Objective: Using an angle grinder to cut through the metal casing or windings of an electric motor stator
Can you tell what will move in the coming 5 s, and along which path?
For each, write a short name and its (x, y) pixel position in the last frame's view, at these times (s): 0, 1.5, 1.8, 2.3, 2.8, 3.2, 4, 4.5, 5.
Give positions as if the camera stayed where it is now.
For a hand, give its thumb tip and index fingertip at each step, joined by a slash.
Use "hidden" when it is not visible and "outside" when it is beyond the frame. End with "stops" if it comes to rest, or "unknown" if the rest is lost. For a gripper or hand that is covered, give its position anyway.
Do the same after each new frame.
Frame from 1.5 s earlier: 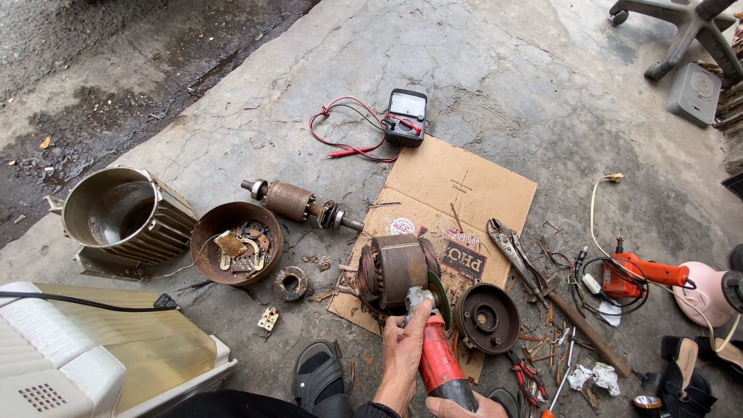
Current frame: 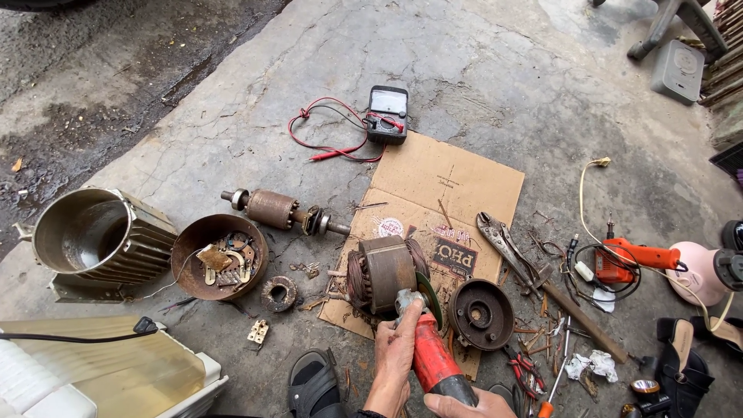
red angle grinder: (428, 347) (425, 347) (426, 350) (435, 386) (453, 391) (457, 398) outside (433, 405) (416, 385)
left hand: (418, 305)/(409, 324) (413, 304)/(408, 321) (419, 309)/(412, 324) (464, 355)/(443, 355) (484, 352)/(457, 351) (484, 360)/(454, 360) (468, 406)/(450, 409) (446, 369)/(429, 372) (426, 349)/(410, 351)
right hand: (435, 400)/(439, 403) (426, 397)/(431, 405) (426, 403)/(432, 407) (436, 360)/(412, 350) outside outside outside outside outside

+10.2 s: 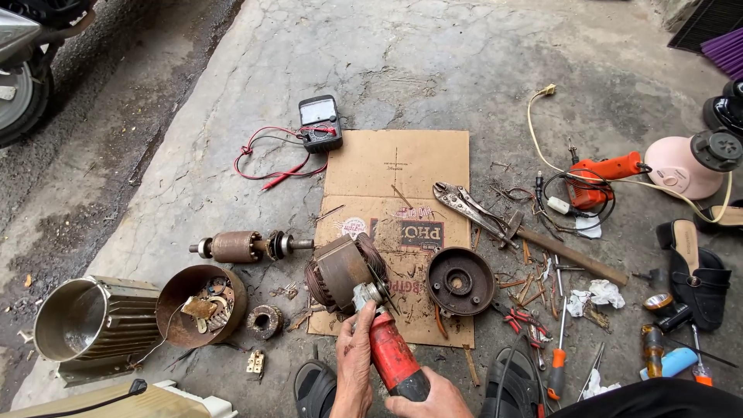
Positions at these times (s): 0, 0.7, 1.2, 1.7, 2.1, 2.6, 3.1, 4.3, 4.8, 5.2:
red angle grinder: (388, 346) (387, 342) (387, 341) (383, 336) (382, 334) (378, 330) (378, 323) (362, 305) (362, 303) (352, 308)
left hand: (369, 307)/(373, 314) (367, 305)/(371, 311) (367, 302)/(371, 310) (363, 296)/(366, 304) (362, 293)/(365, 301) (358, 289)/(368, 300) (356, 282)/(366, 297) (345, 264)/(361, 282) (347, 264)/(362, 282) (334, 263)/(346, 263)
right hand: (394, 403)/(405, 389) (392, 401)/(404, 386) (392, 400)/(405, 386) (387, 396)/(401, 381) (384, 393)/(398, 374) (379, 389)/(395, 375) (380, 381)/(398, 372) (359, 356)/(377, 368) (358, 355)/(373, 365) (347, 378)/(373, 361)

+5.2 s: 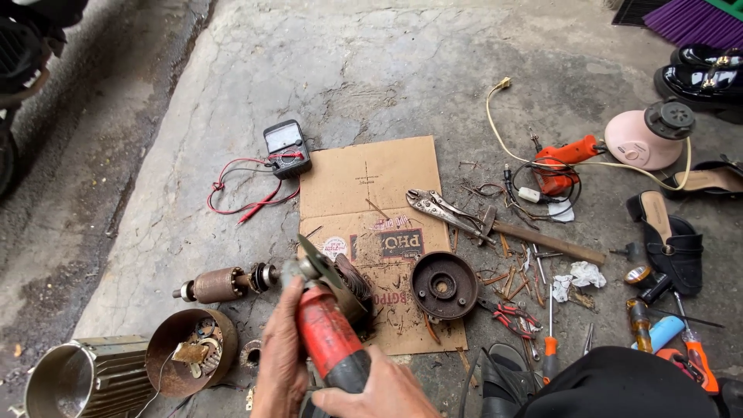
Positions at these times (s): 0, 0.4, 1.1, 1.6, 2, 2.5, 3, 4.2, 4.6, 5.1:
red angle grinder: (325, 327) (310, 375) (382, 390) (398, 372) (391, 368) (387, 368) (382, 365) stops
left hand: (299, 286)/(316, 283) (272, 337)/(288, 334) (367, 357)/(368, 356) (379, 338)/(379, 346) (367, 338)/(371, 345) (362, 337)/(366, 343) (359, 334)/(363, 340) (354, 330)/(363, 337) stops
right hand: (325, 400)/(354, 376) outside outside outside/(414, 412) outside/(417, 409) outside/(408, 403) outside/(407, 406) outside/(403, 404) stops

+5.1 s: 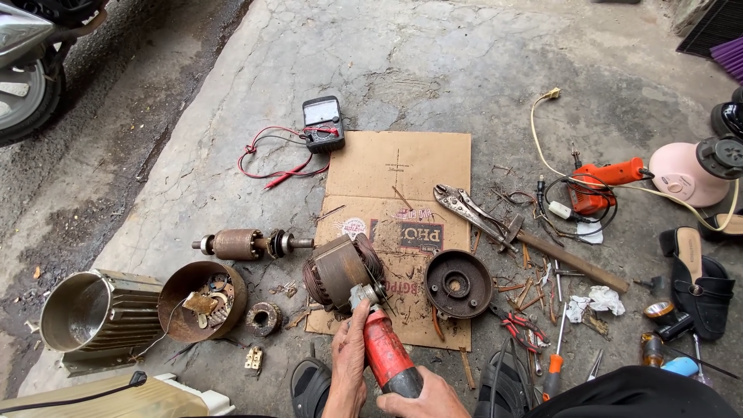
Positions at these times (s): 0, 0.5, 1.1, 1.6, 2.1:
right hand: (386, 403)/(401, 391) (388, 401)/(401, 390) (386, 401)/(399, 392) (385, 397)/(398, 388) (382, 386)/(397, 383)

